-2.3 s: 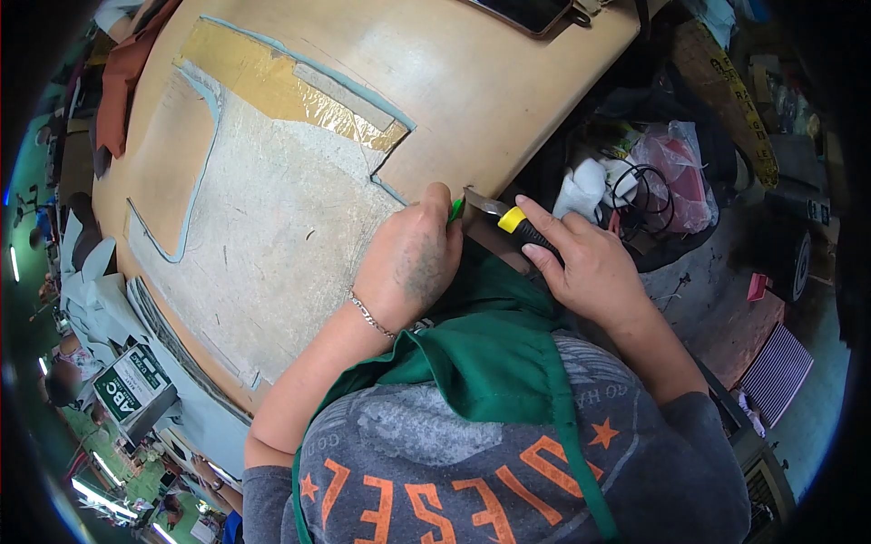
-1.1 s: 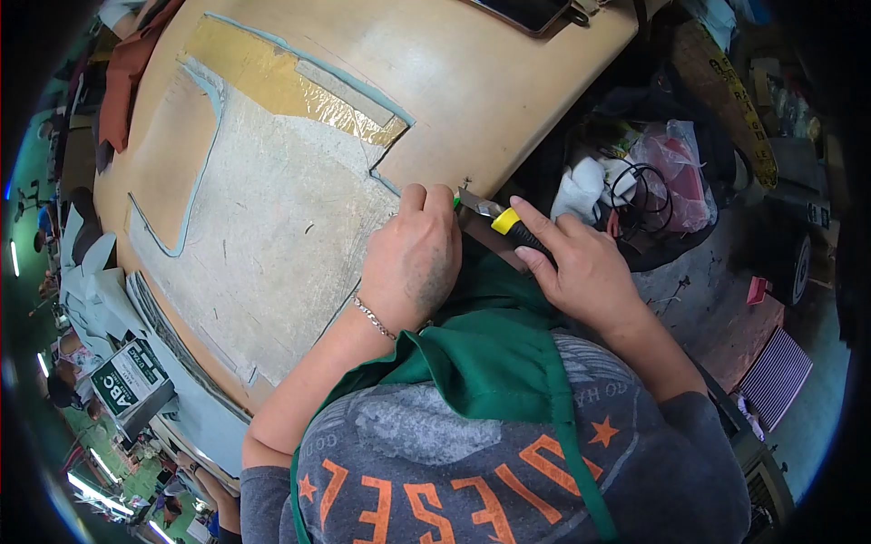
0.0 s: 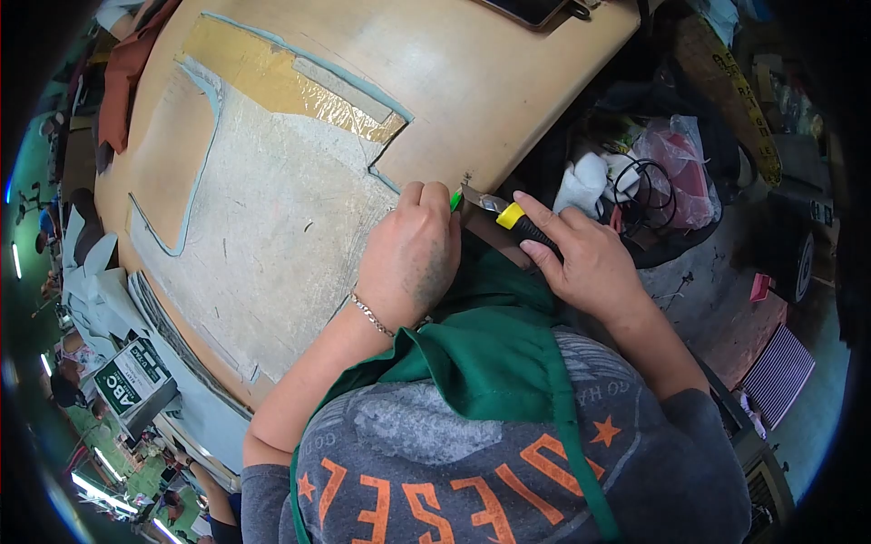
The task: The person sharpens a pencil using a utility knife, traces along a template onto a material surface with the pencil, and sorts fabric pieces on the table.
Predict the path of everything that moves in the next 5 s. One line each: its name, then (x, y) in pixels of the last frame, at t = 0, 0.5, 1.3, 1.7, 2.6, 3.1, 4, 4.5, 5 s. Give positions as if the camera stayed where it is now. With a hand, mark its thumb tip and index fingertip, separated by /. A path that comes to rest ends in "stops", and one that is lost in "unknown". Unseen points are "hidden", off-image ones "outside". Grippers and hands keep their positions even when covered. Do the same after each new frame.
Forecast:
green pencil: (455, 203) (454, 204) (459, 198) (462, 194) (384, 227) (380, 257) (411, 261) stops
yellow and black utility knife: (521, 224) (521, 225) (522, 225) (524, 225) (550, 167) (430, 158) (501, 257) (505, 263) (509, 256)
left hand: (450, 219)/(438, 214) (452, 219)/(438, 213) (451, 226)/(435, 214) (450, 225)/(435, 214) (387, 240)/(383, 242) (371, 255)/(397, 259) (398, 264)/(422, 238) (405, 269)/(426, 241) (404, 275)/(429, 246)
right hand: (529, 250)/(524, 197) (529, 251)/(523, 199) (531, 251)/(524, 199) (533, 249)/(526, 197) (514, 206)/(521, 165) (389, 200)/(394, 156) (494, 287)/(511, 226) (497, 292)/(512, 230) (502, 283)/(515, 224)

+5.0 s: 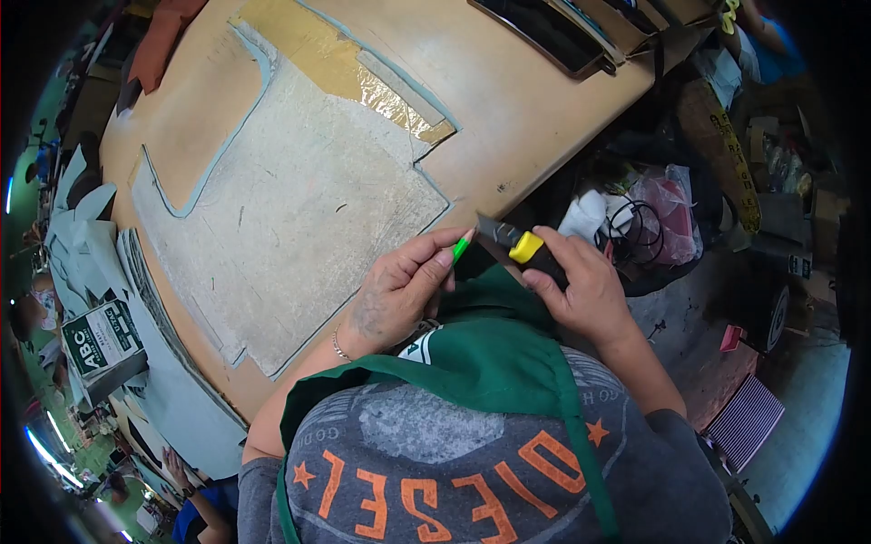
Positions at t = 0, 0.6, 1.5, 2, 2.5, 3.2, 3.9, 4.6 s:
green pencil: (459, 250) (382, 243) (318, 276) (292, 301) (307, 225) (556, 85) stops
yellow and black utility knife: (536, 256) (517, 218) (609, 91) outside stops
left hand: (449, 257)/(469, 237) (377, 230)/(401, 215) (302, 243)/(307, 205) (254, 273)/(268, 256) (282, 282)/(297, 291) (251, 361)/(227, 346) (262, 339)/(235, 322) (260, 338)/(230, 322)
right hand: (528, 279)/(542, 230) (523, 198)/(491, 193) (603, 104)/(606, 65) outside (307, 241)/(289, 224) (542, 97)/(541, 84) (541, 79)/(546, 69) (542, 77)/(545, 68)

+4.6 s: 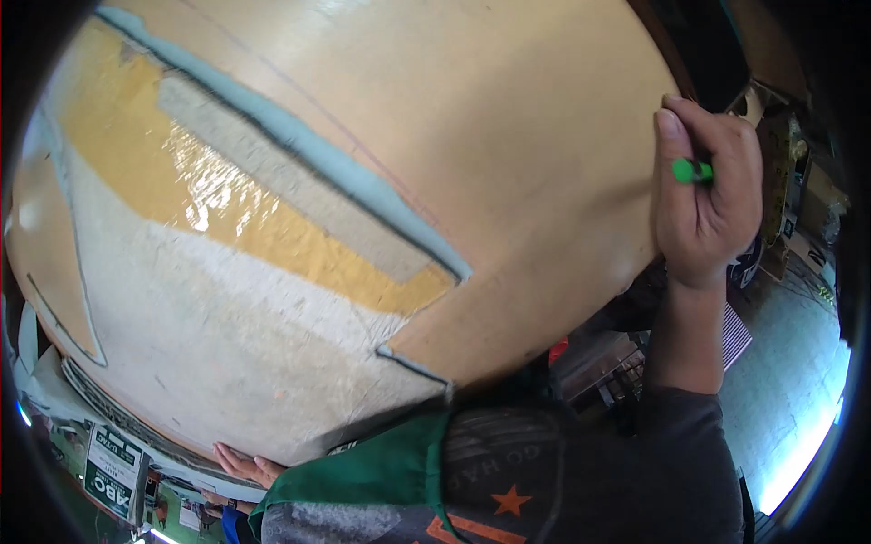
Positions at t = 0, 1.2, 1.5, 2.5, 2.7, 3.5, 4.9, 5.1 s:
green pencil: (698, 171) (563, 415) outside (292, 485) (306, 486) (319, 491) (295, 491) (284, 487)
left hand: (250, 457)/(213, 445) (254, 469)/(232, 467) (248, 481)/(227, 479) (270, 455)/(202, 451) stops
right hand: (657, 116)/(675, 105) (542, 412)/(550, 407) (343, 542)/(316, 524) (287, 482)/(288, 480) (297, 481)/(300, 479) (306, 478)/(311, 482) (290, 487)/(288, 484) (280, 485)/(279, 483)

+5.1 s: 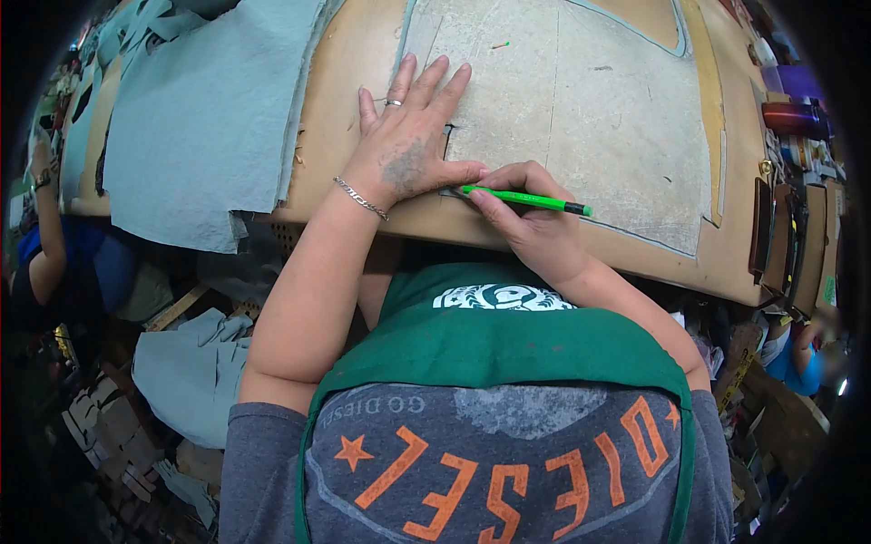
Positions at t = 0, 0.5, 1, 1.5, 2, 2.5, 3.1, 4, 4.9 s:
green pencil: (521, 199) (613, 226) (707, 259) (664, 244) (469, 77) (491, 110) (517, 111) (382, 46) outside
left hand: (479, 174)/(463, 72) (480, 176)/(467, 73) (478, 177)/(468, 73) (474, 176)/(463, 72) (448, 192)/(444, 194) (402, 103)/(382, 31) (398, 103)/(380, 31) (563, 56)/(543, 6) (571, 62)/(540, 17)
right hand: (479, 197)/(492, 193) (574, 218)/(589, 216) (684, 251)/(693, 252) (632, 236)/(644, 230) (422, 89)/(438, 89) (445, 116)/(456, 115) (467, 113)/(481, 115) (372, 88)/(384, 74) (404, 5)/outside

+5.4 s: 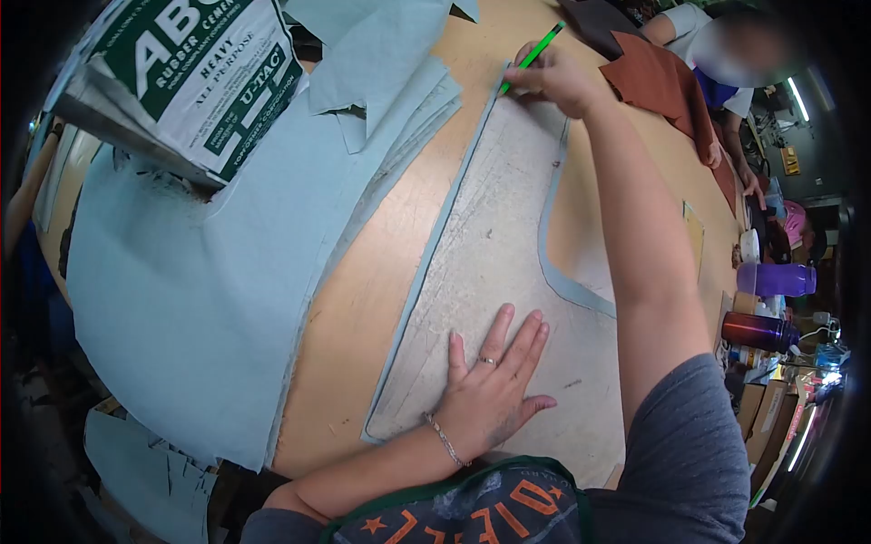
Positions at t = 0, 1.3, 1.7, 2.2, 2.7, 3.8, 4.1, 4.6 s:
green pencil: (531, 57) (670, 387) (619, 379) (379, 375) (480, 168) (629, 139) (578, 58) (588, 70)
left hand: (549, 405)/(541, 332) (290, 533)/(276, 526) (532, 414)/(555, 385) (544, 381)/(542, 318) (550, 384)/(543, 320) (559, 122)/(550, 95) stops
right hand: (507, 74)/(515, 70) (665, 373)/(663, 374) (589, 382)/(594, 366) (361, 410)/(376, 391) (450, 201)/(464, 188) (611, 123)/(613, 130) (553, 50)/(556, 54) (560, 68)/(568, 70)

